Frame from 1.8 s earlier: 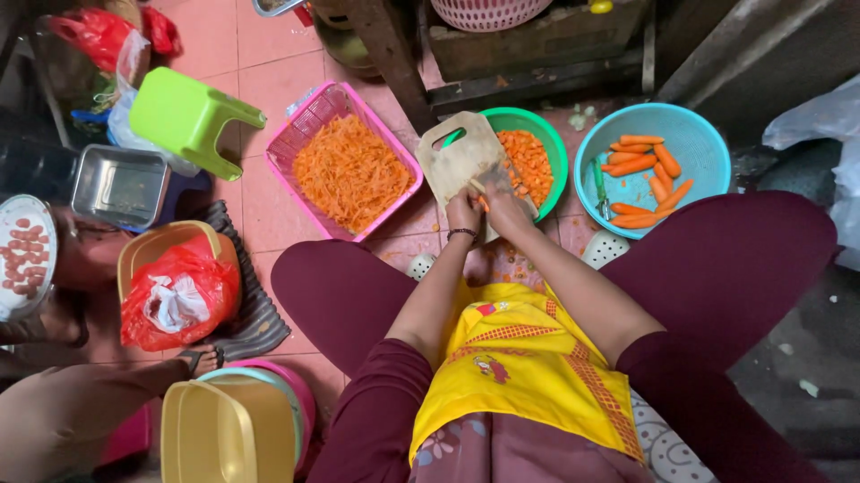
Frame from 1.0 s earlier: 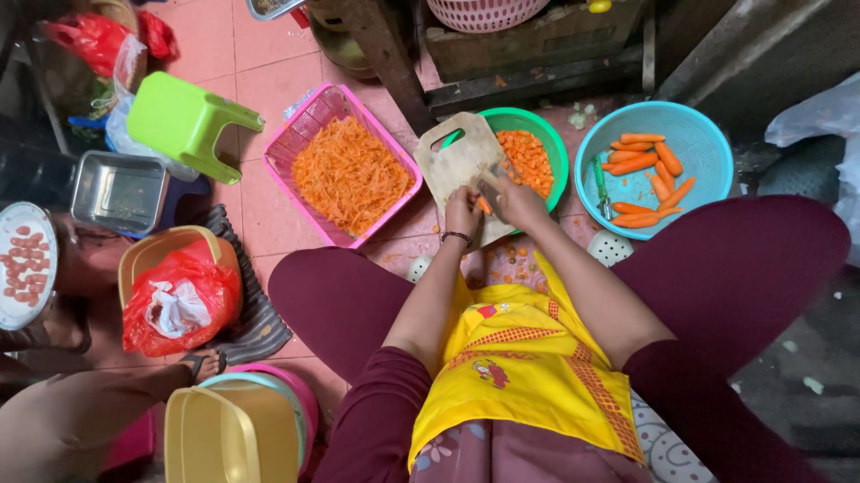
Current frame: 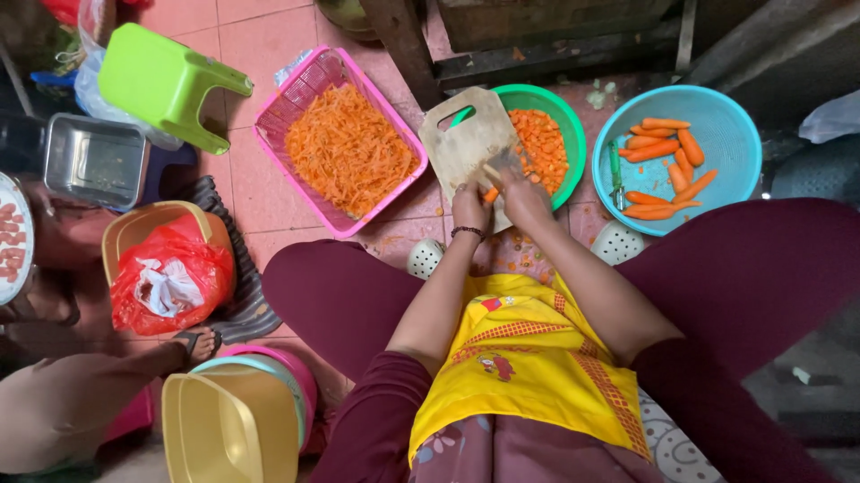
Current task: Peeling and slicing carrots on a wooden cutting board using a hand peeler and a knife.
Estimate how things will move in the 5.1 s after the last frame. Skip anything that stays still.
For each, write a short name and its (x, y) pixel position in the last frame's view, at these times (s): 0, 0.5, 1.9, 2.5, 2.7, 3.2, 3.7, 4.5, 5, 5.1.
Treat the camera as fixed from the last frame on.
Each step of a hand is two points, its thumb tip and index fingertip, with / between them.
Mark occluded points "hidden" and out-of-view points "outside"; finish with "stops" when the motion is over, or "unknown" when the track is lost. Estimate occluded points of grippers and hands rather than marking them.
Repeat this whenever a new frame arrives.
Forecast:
crinkle cutter with wooden handle: (494, 172) (491, 179) (509, 155) (686, 114) (715, 124) (764, 163) (802, 129) (519, 161) (496, 177) (494, 179)
wooden cutting board: (473, 153) (473, 153) (477, 165) (490, 155) (488, 166) stops
thick peeled carrot: hidden hidden hidden hidden hidden hidden (680, 155) (500, 189) (497, 199) (498, 199)
left hand: (493, 199)/(483, 194) (493, 199)/(484, 197) (469, 199)/(436, 177) (543, 169)/(547, 138) (624, 170)/(639, 157) (657, 171)/(674, 151) (665, 171)/(660, 160) (497, 205)/(498, 180) (494, 210)/(497, 192) (496, 210)/(499, 190)
right hand: (509, 191)/(506, 183) (505, 199)/(493, 182) (512, 167)/(514, 153) (706, 137)/(712, 124) (737, 142)/(737, 136) (781, 193)/(784, 183) (816, 163)/(818, 147) (535, 173)/(536, 165) (513, 185)/(508, 176) (512, 190)/(504, 176)

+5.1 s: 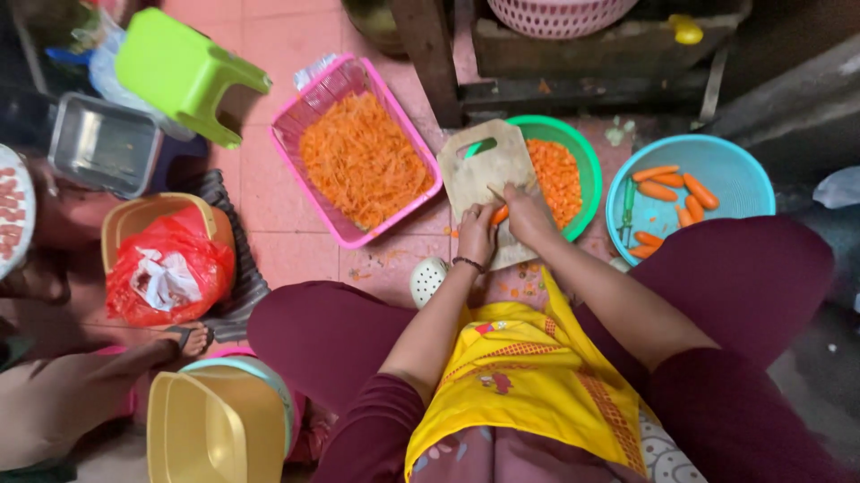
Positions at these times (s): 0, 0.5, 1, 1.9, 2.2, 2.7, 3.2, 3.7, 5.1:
crinkle cutter with wooden handle: (499, 196) (517, 188) (511, 202) (547, 155) (547, 170) (526, 207) (532, 216) (571, 242) (547, 280)
thick peeled carrot: (500, 215) (469, 196) (427, 185) (483, 167) (507, 177) (497, 179) (508, 192) (503, 205) (494, 251)
left hand: (498, 225)/(502, 207) (481, 204)/(469, 178) (427, 175)/(407, 159) (472, 177)/(456, 173) (523, 200)/(517, 170) (514, 195)/(507, 182) (515, 214)/(506, 198) (514, 235)/(507, 184) (486, 221)/(474, 250)
right hand: (515, 208)/(508, 194) (528, 209)/(528, 214) (524, 215)/(525, 208) (551, 167)/(560, 155) (546, 178)/(553, 159) (553, 207)/(536, 201) (563, 209)/(541, 205) (580, 247)/(577, 234) (562, 284)/(547, 266)

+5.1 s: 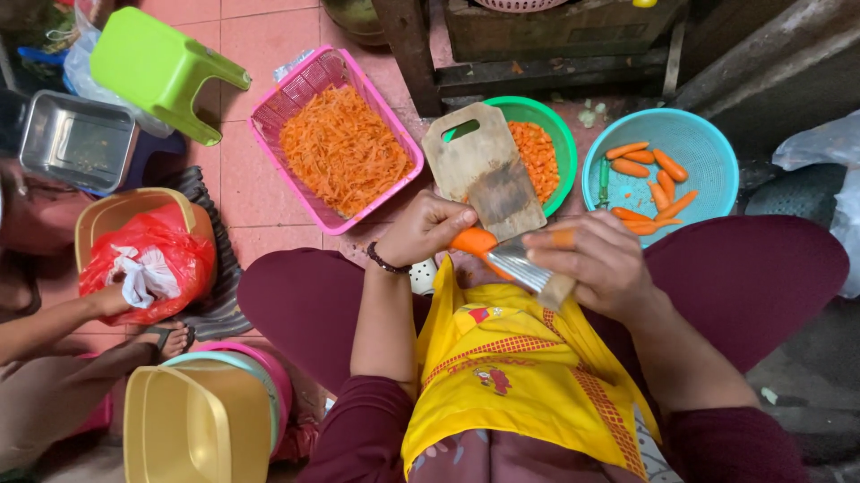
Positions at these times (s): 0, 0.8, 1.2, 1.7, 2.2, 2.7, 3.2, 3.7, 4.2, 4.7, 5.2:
crinkle cutter with wooden handle: (531, 271) (529, 252) (534, 282) (508, 288) (523, 271) (523, 309) (541, 212) (521, 223) (518, 202) (536, 181) (489, 193)
thick peeled carrot: (478, 246) (481, 239) (465, 251) (469, 245) (454, 278) (464, 249) (495, 186) (493, 186) (495, 182) (488, 178) (420, 151)
left hand: (469, 215)/(458, 245) (471, 209)/(470, 234) (457, 208)/(465, 238) (472, 216)/(472, 240) (459, 240)/(475, 273) (460, 216)/(479, 239) (501, 202)/(492, 182) (507, 202)/(485, 188) (506, 199)/(483, 189) (502, 188)/(476, 179) (411, 152)/(419, 130)
right hand: (546, 275)/(530, 257) (538, 258)/(523, 242) (532, 292)/(525, 267) (517, 286)/(500, 270) (530, 275)/(528, 270) (524, 309)/(505, 295) (561, 211)/(540, 207) (548, 220)/(521, 211) (547, 211)/(517, 196) (539, 195)/(545, 169) (483, 210)/(477, 208)

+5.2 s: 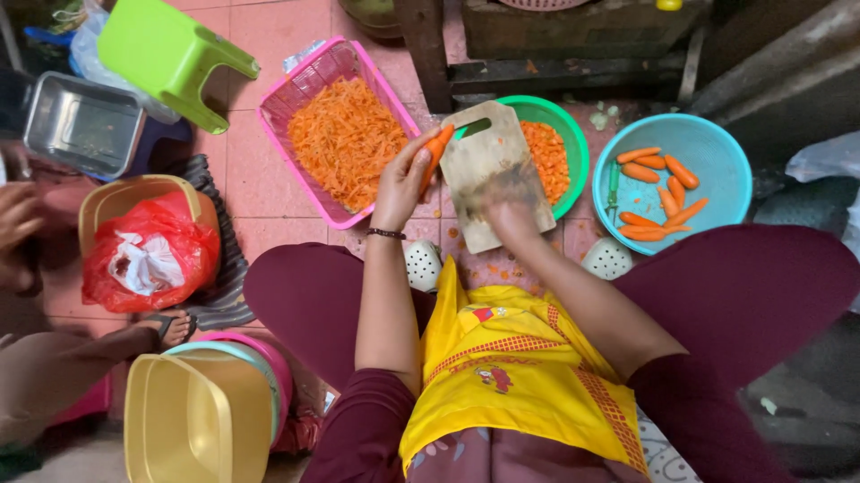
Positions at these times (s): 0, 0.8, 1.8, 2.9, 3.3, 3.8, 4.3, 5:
crinkle cutter with wooden handle: (500, 196) (512, 184) (528, 179) (525, 194) (526, 193) (517, 195) (527, 201) (506, 203)
thick peeled carrot: (434, 153) (502, 198) (469, 180) stops
left hand: (425, 153)/(435, 132) (505, 207)/(496, 192) (506, 212)/(500, 207) (514, 215)/(510, 206) (522, 215)/(517, 210) (520, 214)/(517, 212) (505, 212)/(505, 209) (504, 213)/(512, 202)
right hand: (493, 213)/(487, 210) (526, 196)/(524, 182) (542, 196)/(542, 186) (529, 213)/(534, 205) (538, 211)/(539, 203) (529, 211)/(530, 204) (536, 218)/(537, 205) (529, 217)/(520, 210)

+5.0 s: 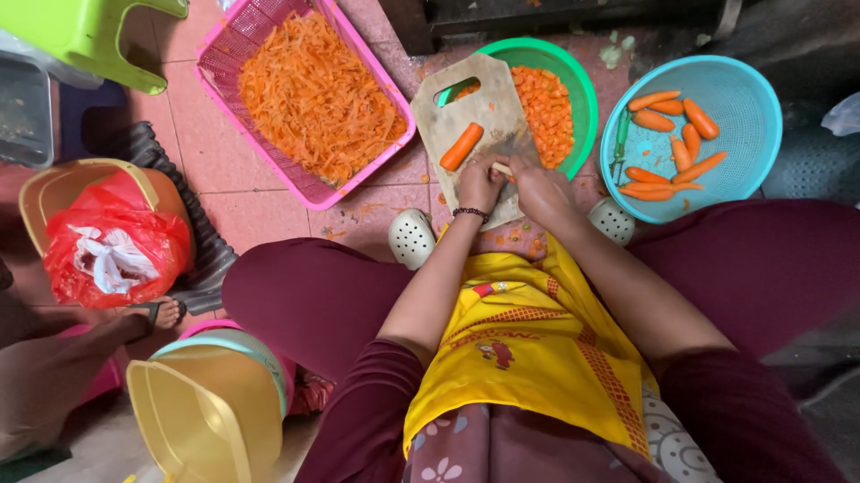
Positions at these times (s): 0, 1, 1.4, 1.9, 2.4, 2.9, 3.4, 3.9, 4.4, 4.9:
crinkle cutter with wooden handle: (503, 168) (520, 150) (509, 164) (508, 159) (512, 155) (531, 123) (495, 147) (499, 148) (489, 157) (486, 154)
thick peeled carrot: (461, 146) (461, 146) (461, 146) (461, 146) (461, 146) (502, 151) (505, 158) (506, 154) (507, 146) (507, 146)
left hand: (501, 176)/(509, 162) (509, 179)/(506, 174) (508, 181)/(506, 179) (498, 181)/(496, 176) (499, 181)/(497, 176) (495, 174)/(488, 150) (501, 176)/(492, 151) (501, 171)/(486, 154) (488, 169)/(481, 165) (486, 172)/(481, 166)
right hand: (528, 183)/(519, 174) (531, 168)/(532, 159) (522, 182)/(522, 175) (519, 177)/(523, 171) (519, 175)/(524, 170) (531, 143)/(541, 131) (515, 166)/(506, 145) (509, 172)/(514, 153) (509, 181)/(503, 162) (502, 182)/(498, 156)

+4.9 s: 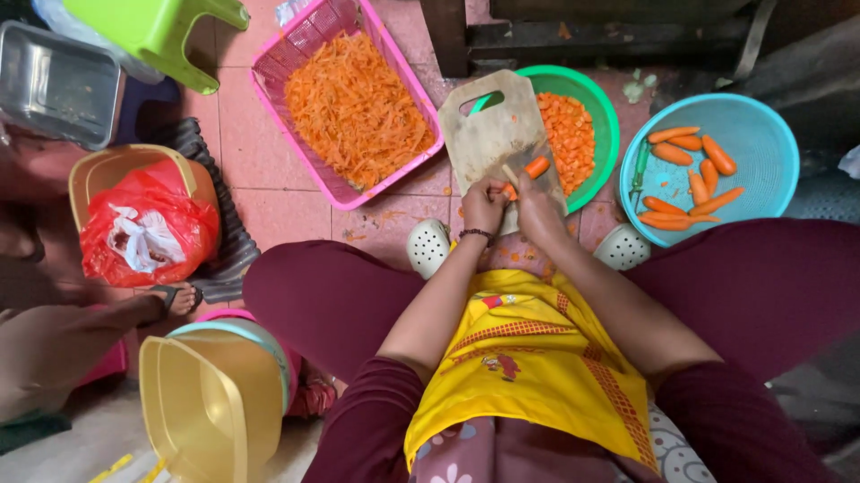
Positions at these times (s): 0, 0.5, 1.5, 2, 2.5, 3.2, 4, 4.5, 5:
crinkle cutter with wooden handle: (511, 176) (509, 181) (501, 180) (499, 182) (548, 160) (511, 172) (502, 170) (521, 164) (514, 166)
left hand: (508, 194)/(504, 188) (508, 197)/(504, 192) (503, 191)/(497, 186) (494, 185)/(490, 179) (502, 185)/(515, 173) (499, 192)/(491, 180) (503, 189)/(502, 188) stops
right hand: (525, 203)/(522, 179) (527, 208)/(520, 185) (521, 198)/(513, 177) (523, 200)/(512, 180) (554, 177)/(560, 162) (521, 193)/(523, 181) (522, 196)/(518, 181) (532, 190)/(535, 174) (530, 190)/(529, 174)

